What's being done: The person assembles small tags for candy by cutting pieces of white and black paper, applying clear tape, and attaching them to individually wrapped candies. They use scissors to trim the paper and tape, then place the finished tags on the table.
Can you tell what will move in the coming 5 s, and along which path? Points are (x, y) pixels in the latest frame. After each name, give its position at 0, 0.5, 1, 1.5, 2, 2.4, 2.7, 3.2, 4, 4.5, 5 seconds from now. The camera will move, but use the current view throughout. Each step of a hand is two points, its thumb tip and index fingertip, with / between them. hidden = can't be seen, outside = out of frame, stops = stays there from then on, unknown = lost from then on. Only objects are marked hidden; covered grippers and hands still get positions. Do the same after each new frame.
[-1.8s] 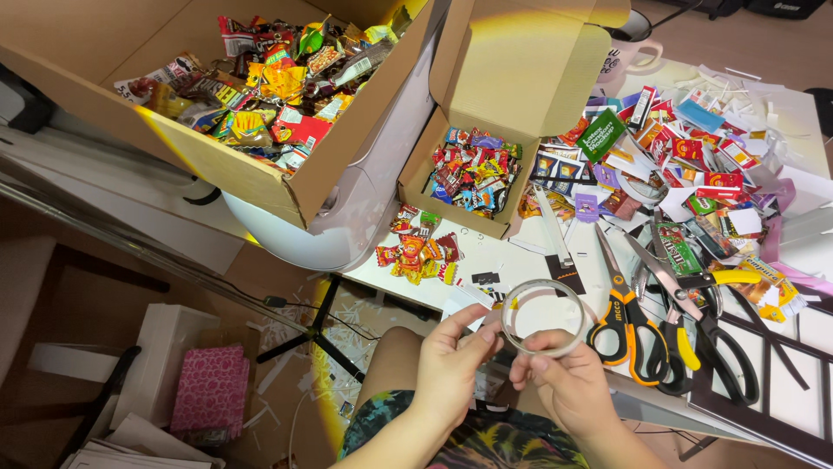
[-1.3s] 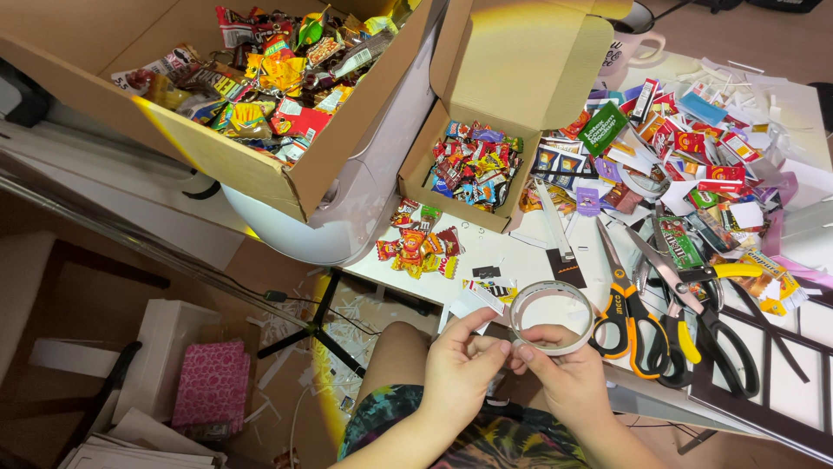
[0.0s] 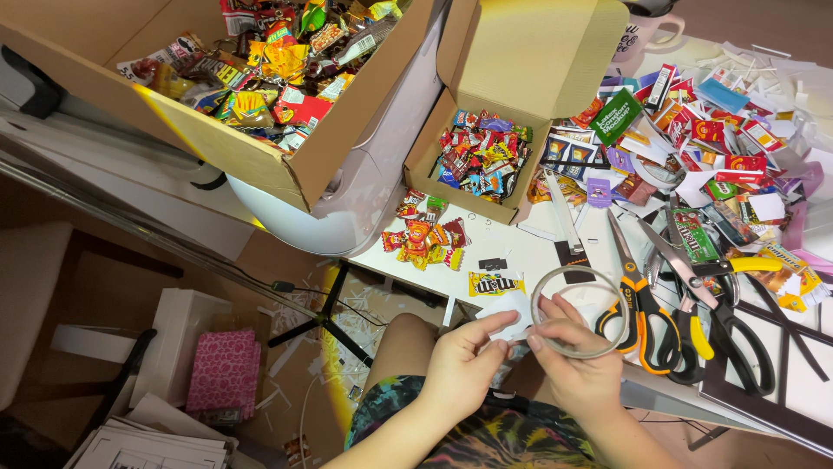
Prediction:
roll of tape: (579, 311) (573, 309) (567, 304) (563, 304) (568, 312) (571, 314) (573, 314) (572, 314) (568, 322) (642, 322) (578, 260)
small red printed paper wrapper with white back: (505, 317) (508, 318) (506, 316) (507, 317) (506, 318) (507, 325) (509, 325) (508, 325) (501, 326) (463, 312) (486, 333)
left hand: (505, 342)/(515, 315) (507, 344)/(504, 300) (504, 338)/(477, 292) (506, 343)/(489, 295) (514, 340)/(506, 302) (515, 347)/(519, 326) (523, 352)/(524, 323) (516, 343)/(521, 347) (516, 339)/(519, 320) (480, 322)/(483, 312) (504, 342)/(502, 314)
right hand: (532, 339)/(535, 333) (531, 341)/(534, 329) (530, 340)/(533, 332) (531, 341)/(533, 333) (531, 345)/(533, 333) (536, 346)/(537, 332) (536, 347)/(537, 331) (539, 345)/(539, 329) (530, 348)/(533, 342) (590, 339)/(600, 335) (559, 292)/(565, 269)

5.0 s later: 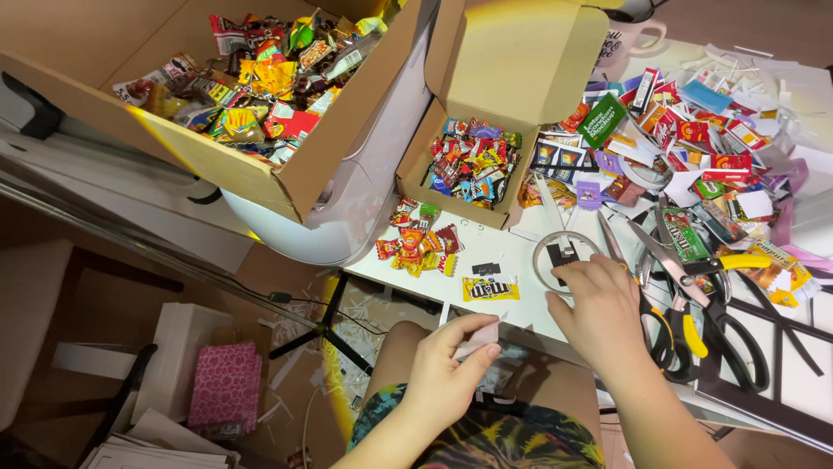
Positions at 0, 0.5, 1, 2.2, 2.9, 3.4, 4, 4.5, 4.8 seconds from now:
small red printed paper wrapper with white back: (478, 339) (518, 394) (513, 345) (494, 313) (460, 284) (468, 292) stops
orange and black scissors: (620, 264) (620, 264) (620, 264) (643, 281) (517, 360) (513, 359) (513, 357) stops
left hand: (495, 347)/(493, 320) (509, 375)/(524, 379) (512, 365)/(487, 307) (493, 328)/(488, 290) (461, 298)/(447, 260) (467, 307)/(454, 269) (469, 307)/(456, 270) (470, 306)/(459, 268) (471, 307)/(448, 267)
right hand: (551, 296)/(556, 272) (525, 364)/(520, 351) (537, 340)/(543, 336) (627, 328)/(658, 275) (513, 408)/(499, 343) (511, 402)/(502, 343) (510, 399)/(500, 343) (508, 398)/(499, 343) (533, 416)/(499, 344)

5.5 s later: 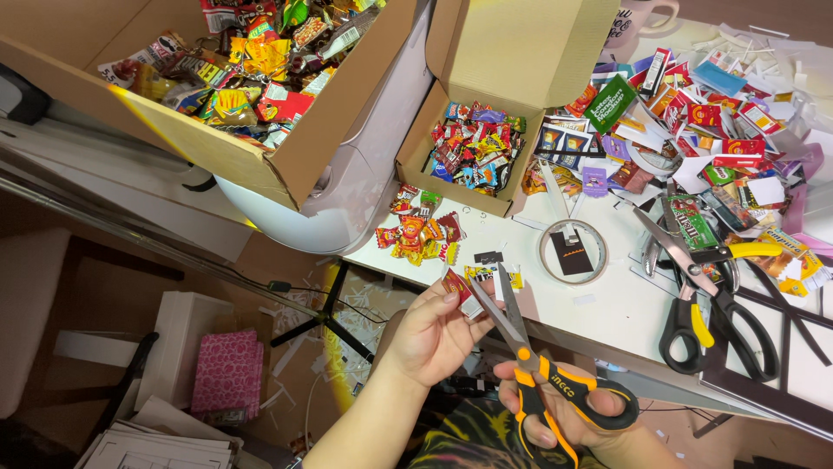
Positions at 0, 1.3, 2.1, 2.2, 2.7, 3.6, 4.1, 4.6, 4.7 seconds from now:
small red printed paper wrapper with white back: (462, 293) (452, 283) (470, 268) (479, 284) (450, 266) (430, 267) (444, 270) (420, 287) (423, 293)
orange and black scissors: (530, 362) (521, 361) (511, 373) (514, 376) (516, 372) (540, 327) (609, 268) stops
left hand: (459, 299)/(470, 286) (453, 289)/(467, 277) (467, 306)/(473, 282) (476, 311)/(475, 304) (451, 288)/(459, 273) (438, 286)/(443, 287) (480, 321)/(459, 284) (510, 351)/(439, 280) (515, 352)/(441, 285)
right hand: (605, 399)/(500, 373) (583, 401)/(492, 366) (549, 434)/(493, 359) (555, 436)/(494, 362) (559, 436)/(498, 361) (571, 375)/(549, 309) (607, 313)/(613, 266) (585, 301)/(589, 288) (545, 339)/(534, 337)

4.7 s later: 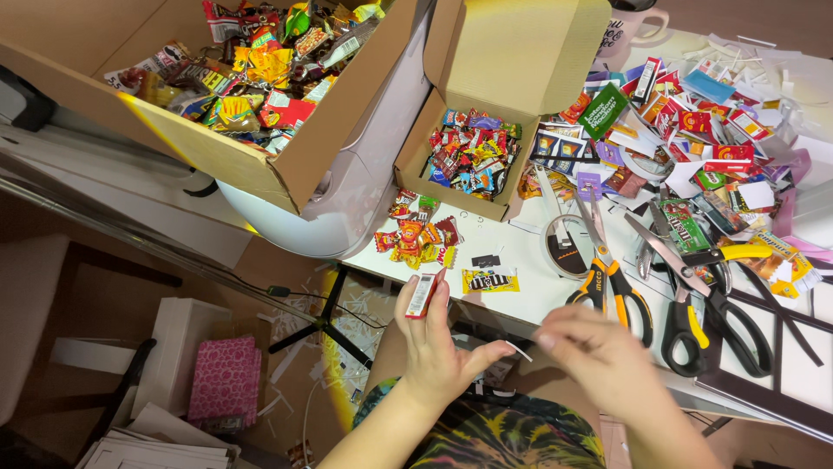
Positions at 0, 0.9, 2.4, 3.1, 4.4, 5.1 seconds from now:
small red printed paper wrapper with white back: (423, 294) (531, 348) (521, 339) (519, 338) (506, 343) (512, 350)
thin white trimmed strip: (519, 350) (553, 283) hidden hidden hidden hidden
left hand: (513, 353)/(440, 287) (513, 362)/(520, 363) (504, 350)/(500, 316) (511, 359)/(499, 317) (505, 358)/(488, 322) (474, 339)/(472, 325)
right hand: (543, 341)/(532, 339) (545, 333)/(555, 295) (530, 365)/(532, 374) (527, 363)/(527, 370) (513, 359)/(518, 315) (530, 350)/(523, 349)

